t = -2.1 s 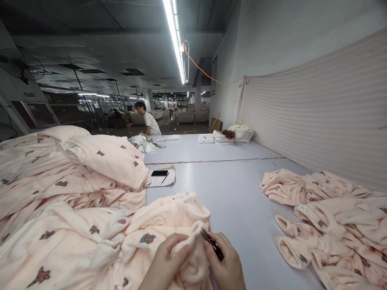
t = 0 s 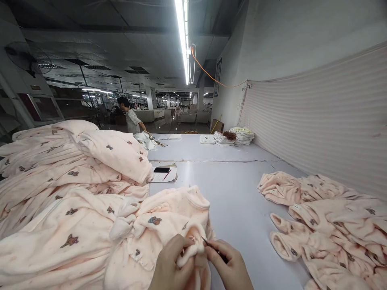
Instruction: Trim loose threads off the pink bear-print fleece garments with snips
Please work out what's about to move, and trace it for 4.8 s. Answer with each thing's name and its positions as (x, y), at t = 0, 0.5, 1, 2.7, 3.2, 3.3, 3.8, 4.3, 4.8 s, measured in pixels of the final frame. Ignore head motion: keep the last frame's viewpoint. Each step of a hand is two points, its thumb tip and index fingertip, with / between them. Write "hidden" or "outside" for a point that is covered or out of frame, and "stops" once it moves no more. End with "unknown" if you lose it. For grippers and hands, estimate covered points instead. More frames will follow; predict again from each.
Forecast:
black thread snips: (215, 250) (198, 218) hidden (193, 244) (190, 251) (194, 271) (215, 248) (204, 260) (193, 257)
tied bundle of pink bear-print fleece garments: (115, 240) (99, 259) (111, 237) (88, 272) (82, 285) (79, 275) (102, 244) (101, 238) (92, 241)
right hand: (207, 246)/(203, 244) (194, 217)/(194, 213) unknown

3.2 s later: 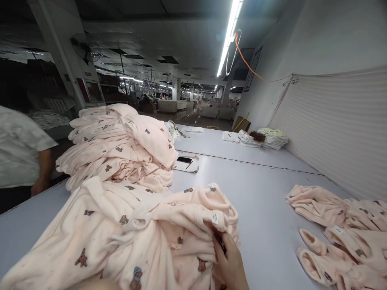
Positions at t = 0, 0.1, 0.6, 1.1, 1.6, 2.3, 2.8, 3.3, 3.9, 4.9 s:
black thread snips: (219, 239) (223, 257) (245, 244) (240, 251) (228, 245) (224, 246) (223, 217) (220, 233) (241, 240) (241, 242)
tied bundle of pink bear-print fleece garments: (133, 238) (135, 229) (146, 211) (149, 206) (142, 207) (135, 214) (125, 225) (125, 223) (147, 211) (137, 218)
right hand: (216, 238)/(212, 232) (215, 247)/(211, 245) (235, 239)/(236, 244) (226, 238)/(228, 236) (221, 238)/(220, 233) (213, 240)/(217, 241) (216, 212)/(219, 204) (213, 225)/(214, 226) (232, 233)/(230, 242) (234, 232)/(229, 229)

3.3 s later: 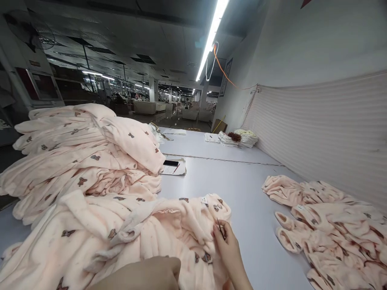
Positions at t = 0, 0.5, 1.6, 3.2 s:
black thread snips: (221, 230) (240, 232) (243, 233) (244, 229)
tied bundle of pink bear-print fleece garments: (121, 243) (143, 225) (135, 235) (160, 220)
left hand: outside (208, 247)/(213, 245) unknown
right hand: (215, 223)/(215, 224) (233, 227)/(230, 236) (236, 226)/(230, 224) (233, 223)/(231, 227)

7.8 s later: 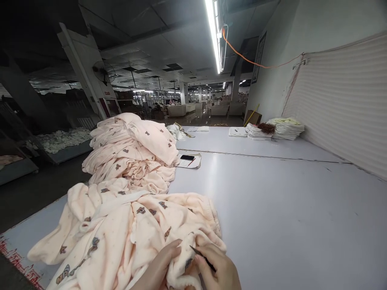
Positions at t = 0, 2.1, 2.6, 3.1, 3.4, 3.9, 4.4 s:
black thread snips: (204, 259) (199, 264) (213, 255) (209, 242) (215, 251) (208, 249) (199, 255)
tied bundle of pink bear-print fleece garments: (127, 240) (128, 242) (129, 242) (122, 241) (123, 240) (122, 245) (119, 246)
left hand: (185, 247)/(192, 245) (178, 242)/(175, 235) unknown
right hand: (198, 258)/(192, 251) (191, 266)/(190, 256) (205, 246)/(206, 244) (203, 245)/(198, 236) (207, 245)/(206, 245) (203, 250)/(202, 239) (194, 253)/(191, 245)

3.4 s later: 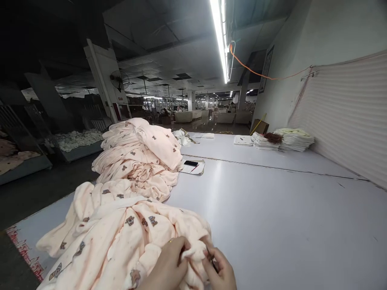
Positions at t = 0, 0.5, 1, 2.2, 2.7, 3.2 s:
black thread snips: (213, 262) (206, 258) (197, 263) (198, 237) (195, 231) (236, 236)
tied bundle of pink bear-print fleece garments: (124, 239) (123, 245) (121, 245) (118, 247) (119, 243) (116, 252)
left hand: (183, 261)/(191, 254) (169, 261)/(181, 251) (168, 262)/(178, 251) unknown
right hand: (205, 253)/(204, 254) (200, 259)/(200, 247) (192, 260)/(189, 252) (188, 234)/(188, 244) (182, 230)/(183, 239) (220, 237)/(226, 233)

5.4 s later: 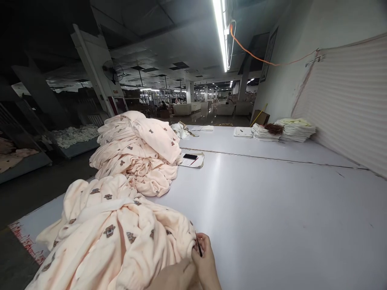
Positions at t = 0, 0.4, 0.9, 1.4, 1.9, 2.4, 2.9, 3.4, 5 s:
black thread snips: (198, 246) (197, 255) (190, 255) (198, 261) (194, 255) (193, 253) (203, 251) (176, 267) (172, 279)
tied bundle of pink bear-print fleece garments: (118, 238) (115, 239) (110, 241) (110, 240) (111, 239) (110, 240) (111, 240) (111, 249) (110, 251)
left hand: (193, 280)/(194, 268) (176, 255)/(181, 244) (178, 257)/(184, 261) (175, 247)/(180, 240) (175, 252)/(182, 244) (174, 251)/(181, 244) (173, 265)/(178, 261) (162, 264)/(161, 253) (154, 267)/(158, 250)
right hand: (193, 248)/(196, 238) (189, 248)/(187, 249) (194, 259)/(182, 246) (190, 255)/(189, 264) (189, 251)/(186, 251) (188, 250)/(185, 251) (193, 249)/(196, 238) (174, 269)/(171, 257) (168, 282)/(167, 282)

